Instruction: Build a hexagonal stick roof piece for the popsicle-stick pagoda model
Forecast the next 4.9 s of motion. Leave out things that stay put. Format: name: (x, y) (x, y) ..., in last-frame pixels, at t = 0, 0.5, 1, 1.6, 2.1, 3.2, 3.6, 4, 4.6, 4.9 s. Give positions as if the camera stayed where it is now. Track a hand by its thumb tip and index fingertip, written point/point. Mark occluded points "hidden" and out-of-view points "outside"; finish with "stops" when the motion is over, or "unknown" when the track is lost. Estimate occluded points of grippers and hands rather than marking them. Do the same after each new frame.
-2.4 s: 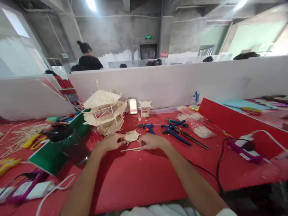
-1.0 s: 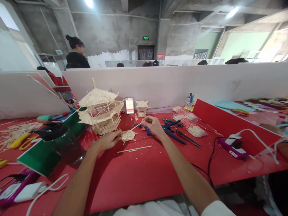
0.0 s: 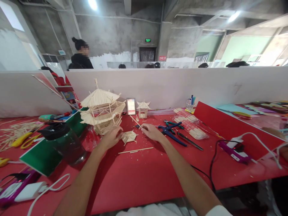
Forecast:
long wooden stick: (139, 125) (140, 143) (144, 142) stops
left hand: (123, 133)/(124, 133) (123, 137)/(128, 138) (124, 138)/(130, 138) (124, 137)/(129, 138) (124, 138)/(129, 138) (132, 132)/(133, 134) (131, 132)/(132, 133) (127, 131)/(128, 133) (108, 134)/(108, 135) (111, 132)/(111, 133)
right hand: (142, 129)/(139, 130) (142, 143)/(141, 143) (182, 129)/(180, 131) (173, 128)/(173, 128) (173, 128)/(172, 128) (130, 133)/(132, 133) (131, 134)/(134, 130) (133, 130)/(136, 129) (176, 131)/(174, 131) (173, 131)/(171, 131)

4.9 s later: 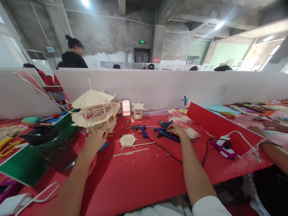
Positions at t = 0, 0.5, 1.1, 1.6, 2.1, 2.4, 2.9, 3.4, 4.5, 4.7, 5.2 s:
large blue-handled cutters: (168, 135) (168, 135) (168, 135) (167, 134) (163, 124) (167, 117) (167, 125) stops
left hand: (105, 135)/(105, 135) (107, 135)/(108, 136) (108, 135)/(109, 135) (109, 135)/(110, 135) (109, 135)/(110, 135) (110, 135)/(110, 136) (110, 135)/(110, 136) (111, 136)/(111, 136) (112, 136)/(113, 138) stops
right hand: (168, 132)/(166, 131) (168, 131)/(167, 133) (168, 132)/(166, 131) (166, 138)/(165, 132) (163, 128)/(164, 128) (165, 122)/(166, 120) (169, 128)/(168, 127) (174, 138)/(171, 137) (171, 134)/(171, 134) (163, 133)/(163, 134) (161, 135)/(161, 136)

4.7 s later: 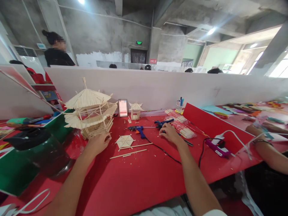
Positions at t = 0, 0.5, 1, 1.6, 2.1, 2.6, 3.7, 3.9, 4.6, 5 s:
long wooden stick: (137, 146) (137, 146) (137, 146) (137, 146) (137, 146) (134, 148) (141, 139) (140, 127) (140, 127) (133, 129)
left hand: (109, 138)/(110, 139) (110, 138)/(110, 139) (119, 138)/(121, 135) (123, 137)/(124, 139) (108, 137)/(109, 137) (95, 141)/(97, 142) (122, 146)/(124, 148) (122, 142)/(126, 142) (123, 136)/(125, 135) (118, 135)/(119, 138)
right hand: (161, 134)/(160, 135) (159, 136)/(158, 137) (145, 134)/(144, 136) (124, 137)/(126, 140) (127, 135)/(127, 139) (136, 148)/(136, 148) (140, 139)/(138, 140) (139, 128)/(139, 128) (141, 126)/(142, 126) (143, 124)/(144, 124)

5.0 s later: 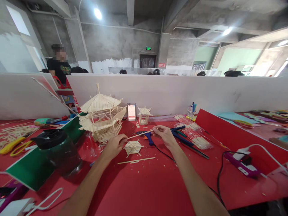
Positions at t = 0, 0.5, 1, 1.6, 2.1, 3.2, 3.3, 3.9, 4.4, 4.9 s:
long wooden stick: (142, 134) (140, 142) (139, 153) (138, 154) (138, 153) (139, 153) (139, 153) (137, 153) (135, 154) (135, 153)
left hand: (127, 139)/(128, 141) (126, 144)/(128, 146) (127, 151)/(128, 151) (129, 151)/(128, 151) (131, 153)/(128, 152) (128, 151)/(128, 151) (128, 151)/(127, 152) (131, 153)/(128, 150) (127, 153)/(129, 148) (127, 151)/(129, 148)
right hand: (153, 129)/(153, 129) (140, 143)/(138, 142) (141, 152)/(139, 154) (140, 153)/(139, 155) (140, 153)/(138, 153) (143, 152)/(138, 152) (143, 152)/(138, 153) (141, 152)/(137, 154) (138, 153)/(134, 154) (137, 152)/(134, 153)

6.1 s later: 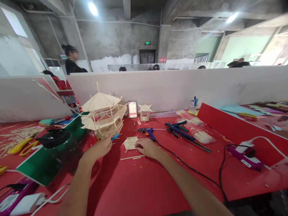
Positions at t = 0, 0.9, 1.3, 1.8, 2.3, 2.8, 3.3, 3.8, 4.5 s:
long wooden stick: (135, 149) (141, 149) (141, 149) (138, 149) (137, 149) (137, 149) (137, 149) (138, 148) (144, 148)
blue marker pen: (114, 138) (138, 137) (144, 132) (139, 138) (139, 142) (139, 141) (140, 142) (139, 141) (144, 136)
left hand: (112, 143)/(115, 139) (137, 141)/(139, 139) (119, 149)/(118, 148) (126, 145)/(127, 146) (128, 148)/(128, 147) (130, 148)/(128, 147) (129, 148)/(130, 148) (134, 147)/(134, 148) (135, 148)/(133, 148)
right hand: (138, 148)/(136, 149) (135, 138)/(135, 139) (144, 128)/(145, 131) (139, 149)/(139, 147) (140, 149)/(138, 148) (140, 149)/(138, 148) (140, 149)/(137, 148) (140, 149)/(137, 147) (142, 133)/(142, 137)

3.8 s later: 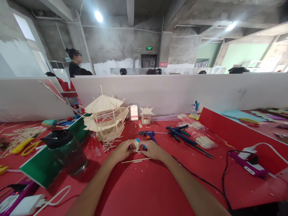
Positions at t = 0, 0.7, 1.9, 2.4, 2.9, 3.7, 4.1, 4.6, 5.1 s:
long wooden stick: (140, 151) (145, 152) (142, 152) (142, 152) (142, 151) (140, 150) stops
blue marker pen: (141, 144) (146, 138) (146, 143) (146, 143) (147, 142) (149, 144) (151, 141) (154, 138) (153, 134)
left hand: (135, 150)/(135, 151) (136, 151)/(134, 151) (136, 150)/(134, 150) (136, 150)/(134, 151) (135, 150)/(135, 150) (132, 147)/(133, 149) (115, 149)/(117, 151) (112, 159)/(116, 159) (115, 148)/(122, 149)
right hand: (141, 152)/(138, 150) (144, 136)/(143, 140) (140, 149)/(140, 150) (140, 149)/(140, 150) (141, 148)/(141, 149) (144, 144)/(141, 143) (147, 139)/(144, 138) (148, 136)/(145, 137) (148, 134)/(150, 136)

